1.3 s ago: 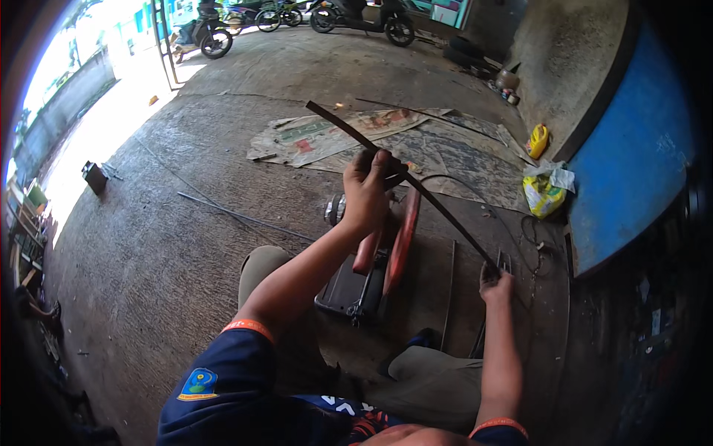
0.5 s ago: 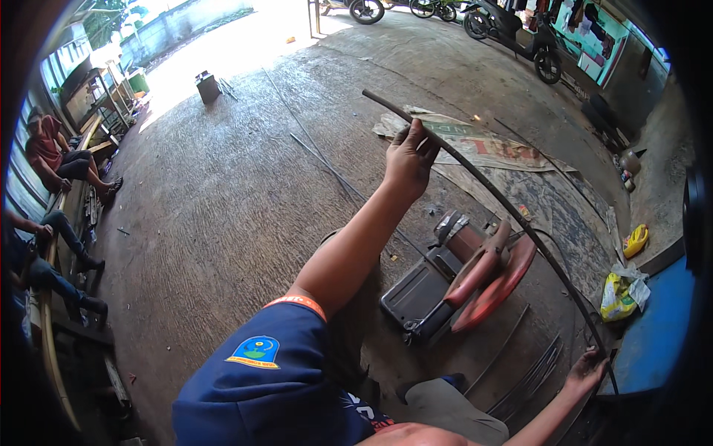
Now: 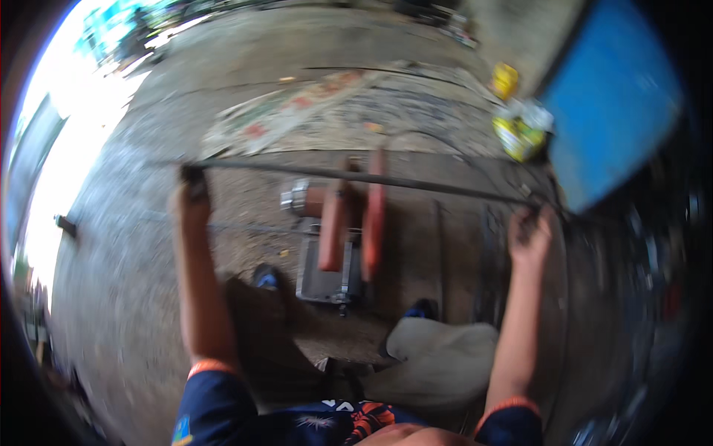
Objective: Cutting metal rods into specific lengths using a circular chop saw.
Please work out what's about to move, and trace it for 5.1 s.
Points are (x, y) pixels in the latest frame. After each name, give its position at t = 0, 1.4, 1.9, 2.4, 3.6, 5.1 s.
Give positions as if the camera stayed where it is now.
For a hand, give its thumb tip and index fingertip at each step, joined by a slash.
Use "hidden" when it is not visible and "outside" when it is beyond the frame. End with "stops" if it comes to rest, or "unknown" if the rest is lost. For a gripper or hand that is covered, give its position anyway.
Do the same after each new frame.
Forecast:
long dark metal rod: (368, 178) (344, 168) (396, 183) (508, 234) (446, 339) (441, 327)
left hand: (196, 176)/(187, 167) (178, 161)/(185, 160) (191, 166)/(184, 155) (267, 90)/(270, 71) (455, 306)/(452, 303) (449, 325)/(444, 328)
right hand: (545, 207)/(538, 199) (558, 207)/(554, 198) (543, 206)/(541, 204) (589, 310)/(589, 308) (443, 374)/(446, 375) (424, 382)/(419, 382)

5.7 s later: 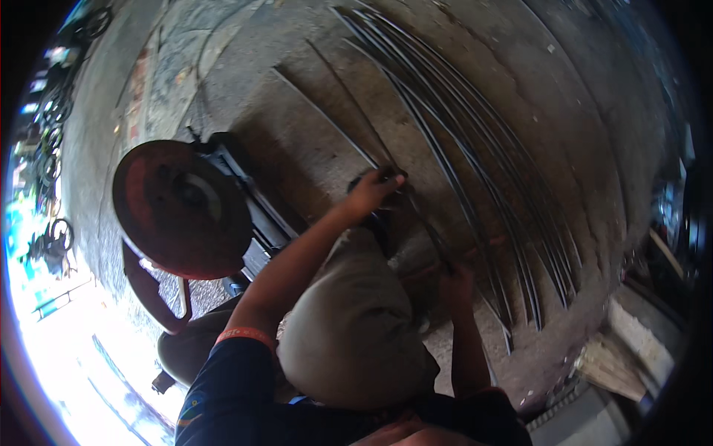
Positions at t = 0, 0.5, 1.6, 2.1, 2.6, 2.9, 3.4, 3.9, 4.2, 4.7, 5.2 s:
long dark metal rod: (403, 181) (421, 191) (435, 180) (442, 186) (444, 167) hidden hidden hidden hidden hidden hidden
long dark metal rod: (414, 207) (414, 207) (414, 207) (414, 207) (414, 207) (414, 219) (450, 185) (301, 162) stops
left hand: (402, 178)/(403, 180) (288, 91)/(291, 89) (336, 105)/(351, 116) (316, 108)/(327, 115) (386, 113)/(391, 109) (360, 148)/(355, 147) (413, 131)/(415, 124) (244, 294)/(239, 266) (141, 299)/(126, 285) (162, 294)/(143, 272) (164, 293)/(149, 270)
right hand: (441, 267)/(443, 257) (495, 254)/(508, 244) (537, 272)/(548, 293) (534, 262)/(529, 253) (520, 270)/(519, 267) (458, 277)/(454, 275) (491, 235)/(492, 231) (409, 200)/(415, 169) (207, 260)/(183, 235) (302, 258)/(299, 266) (302, 258)/(295, 259)

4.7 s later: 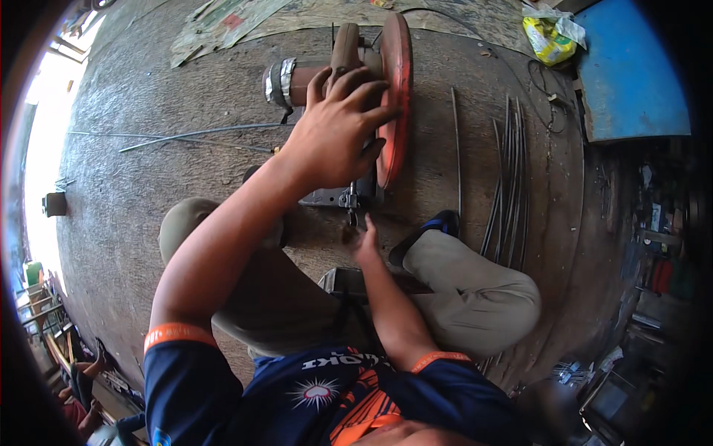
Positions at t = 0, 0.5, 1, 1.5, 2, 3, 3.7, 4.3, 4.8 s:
left hand: (374, 136)/(397, 104) (381, 140)/(401, 111) (385, 141)/(393, 114) (383, 141)/(391, 114) (393, 140)/(397, 115) stops
right hand: (361, 217)/(349, 219) (362, 216)/(354, 211) (359, 224)/(354, 218) (363, 221)/(358, 219) (376, 221)/(367, 218) (374, 218)/(363, 219) (367, 214)/(352, 212) (374, 219)/(364, 220) (374, 217)/(362, 218)

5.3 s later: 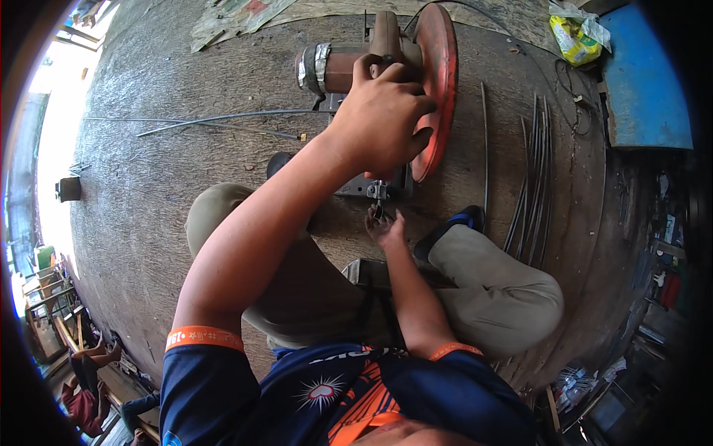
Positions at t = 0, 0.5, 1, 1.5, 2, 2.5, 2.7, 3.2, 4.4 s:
long grey metal rod: (250, 114) (250, 114) (250, 114) (250, 114) (250, 114) (248, 125) (251, 131) (253, 175) (373, 108)
left hand: (420, 131)/(427, 107) (419, 130)/(424, 107) (418, 129)/(420, 105) (418, 129)/(422, 107) (199, 112)/(205, 112) (230, 122)/(240, 120) (214, 132)/(215, 131) (202, 176)/(203, 169) (178, 135)/(203, 117)
right hand: (397, 208)/(380, 208) (392, 210)/(377, 213) (394, 214)/(381, 215) (389, 214)/(383, 213) (389, 213)/(386, 215) (371, 233)/(372, 237) (363, 236)/(364, 240) (310, 218)/(309, 216) (589, 219)/(570, 196)

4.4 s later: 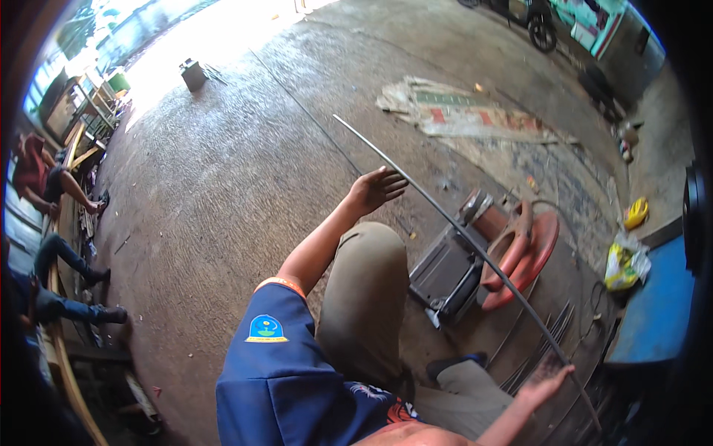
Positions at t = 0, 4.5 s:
long grey metal rod: (479, 251) (596, 389)
right hand: (573, 366)/(566, 352) (596, 360)/(577, 371)

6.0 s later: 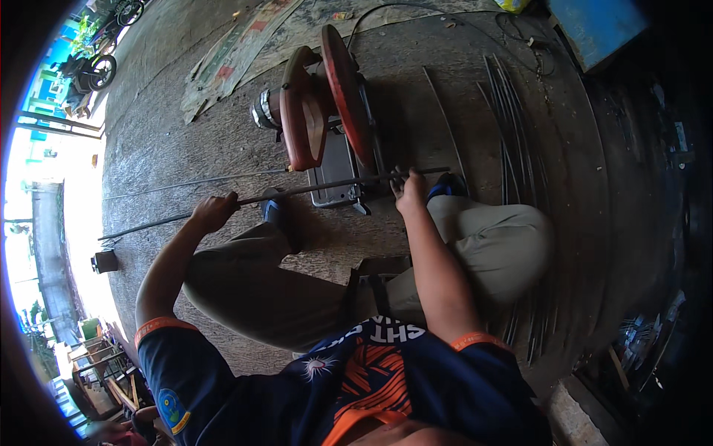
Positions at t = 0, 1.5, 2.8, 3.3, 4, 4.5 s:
long dark metal rod: (456, 151) (441, 137) (432, 149) (444, 147) (449, 153) (452, 158)
long grey metal rod: (278, 194) (257, 172) (249, 157) (250, 159) (258, 152) (254, 160)
left hand: (239, 206)/(231, 203) (239, 179)/(232, 177) (235, 166)/(230, 168) (231, 168)/(225, 167) (236, 162)/(230, 162) (246, 163)/(241, 162)
right hand: (417, 168)/(410, 166) (435, 144)/(433, 146) (378, 167)/(380, 164) (413, 115)/(417, 112) (410, 117)/(412, 115) (399, 122)/(400, 121)

